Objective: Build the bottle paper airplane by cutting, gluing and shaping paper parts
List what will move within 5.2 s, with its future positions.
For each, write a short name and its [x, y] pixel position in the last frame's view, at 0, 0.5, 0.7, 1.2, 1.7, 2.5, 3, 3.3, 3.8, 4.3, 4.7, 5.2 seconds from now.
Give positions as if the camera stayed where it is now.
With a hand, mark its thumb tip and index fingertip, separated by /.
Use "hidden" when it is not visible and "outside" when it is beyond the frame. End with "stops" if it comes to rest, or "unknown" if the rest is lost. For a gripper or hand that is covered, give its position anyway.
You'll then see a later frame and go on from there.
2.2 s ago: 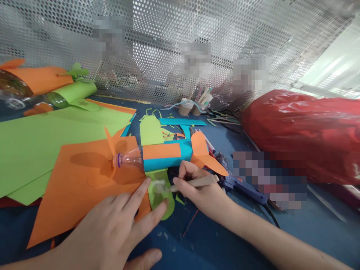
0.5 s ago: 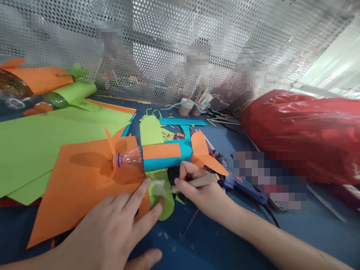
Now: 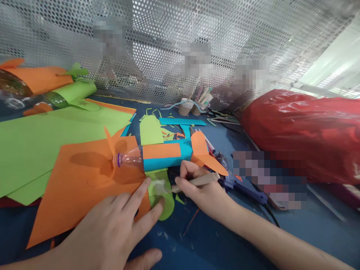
bottle airplane with blue body and green wings: [162, 156] [162, 156] [162, 156] [162, 156] [162, 156] [162, 156] [162, 155] [162, 156] [161, 151] [164, 152] [167, 146] [182, 137]
beige marker pen: [197, 181] [197, 180] [198, 181] [197, 181] [197, 181] [197, 180] [197, 180] [210, 181] [231, 191] [204, 190] [202, 184] [220, 198]
orange paper scrap with cut-out holes: hidden hidden hidden hidden hidden hidden hidden hidden [149, 206] [149, 206] [118, 148] [132, 181]
left hand: [152, 241]/[162, 204] [153, 240]/[162, 205] [152, 240]/[163, 204] [153, 241]/[162, 205] [153, 239]/[162, 204] [154, 242]/[162, 205] [156, 240]/[162, 204] [155, 240]/[169, 207] [154, 238]/[172, 206] [166, 199]/[164, 197] [178, 90]/[173, 133] [165, 89]/[182, 144]
right hand: [177, 178]/[187, 184] [177, 176]/[187, 183] [176, 176]/[186, 182] [175, 178]/[186, 183] [176, 178]/[185, 183] [177, 176]/[186, 182] [178, 179]/[187, 183] [190, 168]/[198, 182] [205, 166]/[207, 174] [183, 172]/[182, 168] [182, 168]/[182, 165] [177, 212]/[199, 181]

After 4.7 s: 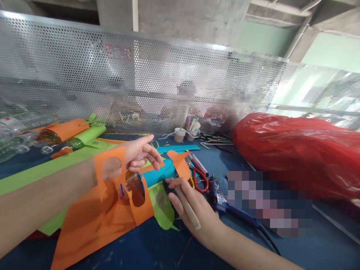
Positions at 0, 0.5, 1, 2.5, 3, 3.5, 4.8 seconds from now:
bottle airplane with blue body and green wings: [157, 174] [164, 167] [169, 171] [149, 154] [157, 153] [157, 166] [158, 182]
beige marker pen: [187, 205] [191, 213] [214, 197] [210, 168] [199, 183] [199, 177] [196, 195]
orange paper scrap with cut-out holes: [120, 180] [127, 201] [162, 205] [222, 167] stops
left hand: [159, 135]/[160, 164] [150, 137]/[165, 173] [166, 135]/[172, 157] [149, 144]/[148, 145] [152, 151]/[150, 150] unknown
right hand: [171, 193]/[170, 190] [159, 227]/[177, 201] [185, 182]/[202, 183] [194, 159]/[204, 163] [178, 179]/[191, 173] [184, 170]/[193, 172] [186, 204]/[188, 190]

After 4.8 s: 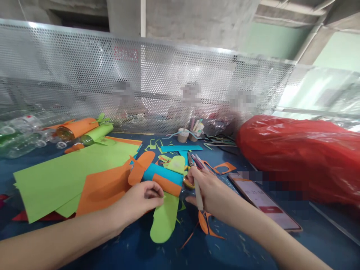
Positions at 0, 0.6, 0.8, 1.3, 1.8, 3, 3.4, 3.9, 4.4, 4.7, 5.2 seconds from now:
bottle airplane with blue body and green wings: [162, 178] [159, 171] [158, 175] [159, 178] stops
beige marker pen: [198, 191] [198, 183] [206, 194] [194, 196] [194, 195] [188, 197] [188, 198] [193, 195] [194, 199] [192, 206] [190, 201]
left hand: [164, 200]/[163, 198] [164, 204]/[171, 195] [162, 213]/[171, 202] [165, 226]/[170, 212] [160, 220]/[167, 205] [162, 221]/[167, 211] [163, 221]/[167, 211] [163, 222]/[167, 211] [163, 223]/[166, 212] [163, 222]/[164, 216] [162, 222]/[163, 217]
right hand: [188, 200]/[190, 186] [181, 177]/[186, 178] [183, 178]/[179, 186] [178, 185]/[181, 190] [176, 188]/[184, 192] [170, 191]/[179, 195] [168, 192]/[178, 196] [177, 191]/[185, 195] [180, 196]/[187, 199] [176, 203]/[183, 207] [174, 196]/[182, 199]

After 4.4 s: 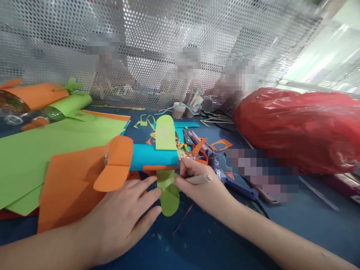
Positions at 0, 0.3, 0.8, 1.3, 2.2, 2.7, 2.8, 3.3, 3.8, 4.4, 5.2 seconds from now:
beige marker pen: [195, 180] [193, 188] [190, 183] [188, 178] [193, 176] [196, 177] [196, 177] [191, 178] [185, 179] [200, 170] [193, 181]
right hand: [178, 177]/[187, 181] [174, 185]/[182, 190] [171, 177]/[180, 181] [169, 171]/[179, 175] [177, 173]/[185, 177] [181, 178]/[190, 181] [181, 178]/[190, 180] [174, 177]/[182, 180] [165, 175]/[176, 179] [188, 154]/[193, 169] [180, 176]/[189, 178]

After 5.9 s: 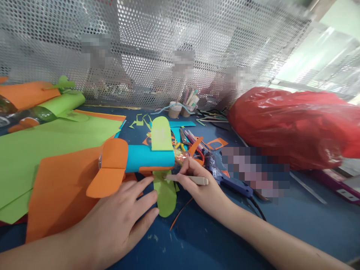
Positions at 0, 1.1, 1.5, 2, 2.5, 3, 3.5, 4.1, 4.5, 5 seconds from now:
right hand: [176, 174]/[185, 177] [178, 175]/[186, 178] [178, 175]/[187, 178] [179, 174]/[186, 177] [179, 174]/[185, 177] [180, 173]/[186, 177] [183, 164]/[186, 173] [172, 176]/[180, 180] [170, 177]/[180, 180] [169, 178]/[179, 181]

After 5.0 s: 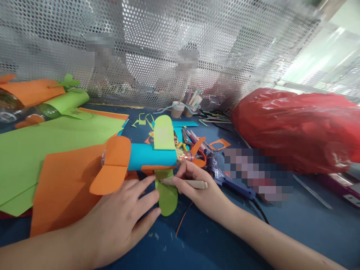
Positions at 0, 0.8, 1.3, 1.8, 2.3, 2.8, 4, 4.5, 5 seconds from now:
left hand: [156, 208]/[157, 202] [158, 208]/[158, 201] [157, 206]/[157, 200] [157, 208]/[158, 200] [157, 208]/[158, 197] [158, 208]/[157, 201] [158, 208]/[158, 198] [157, 211]/[164, 198] [158, 210]/[164, 197]

